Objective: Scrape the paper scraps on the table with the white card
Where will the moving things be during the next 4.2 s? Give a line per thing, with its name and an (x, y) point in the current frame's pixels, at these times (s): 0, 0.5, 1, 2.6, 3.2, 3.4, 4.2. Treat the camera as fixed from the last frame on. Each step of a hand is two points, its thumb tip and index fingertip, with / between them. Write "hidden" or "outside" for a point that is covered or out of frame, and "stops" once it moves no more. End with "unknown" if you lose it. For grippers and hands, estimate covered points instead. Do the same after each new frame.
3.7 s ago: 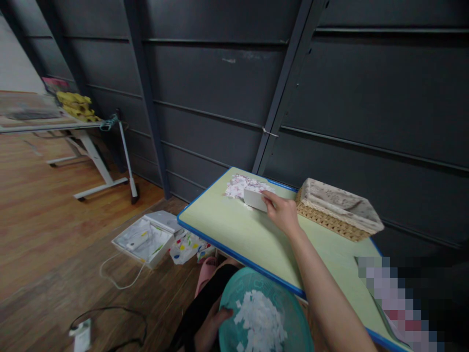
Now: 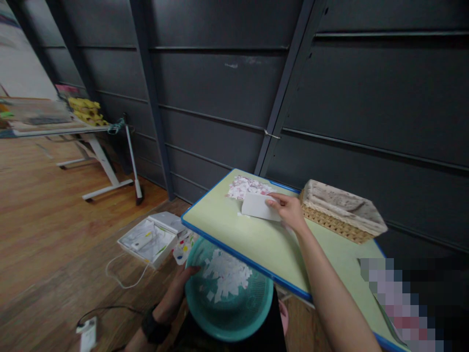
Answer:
white card: (260, 206) (254, 208) (254, 209) (273, 218) (267, 236) (283, 227) (273, 243)
teal plastic basin: (229, 290) (230, 292) hidden (232, 296) (234, 296) (236, 298) (237, 302)
small white paper scrap: (240, 214) (240, 214) (240, 214) (240, 214) (240, 214) (240, 214) (245, 249)
right hand: (268, 201)/(266, 196) (263, 203)/(260, 198) (263, 202)/(260, 198) (279, 208)/(276, 203) (281, 246)/(273, 232) (293, 230)/(291, 219) (298, 259)/(284, 248)

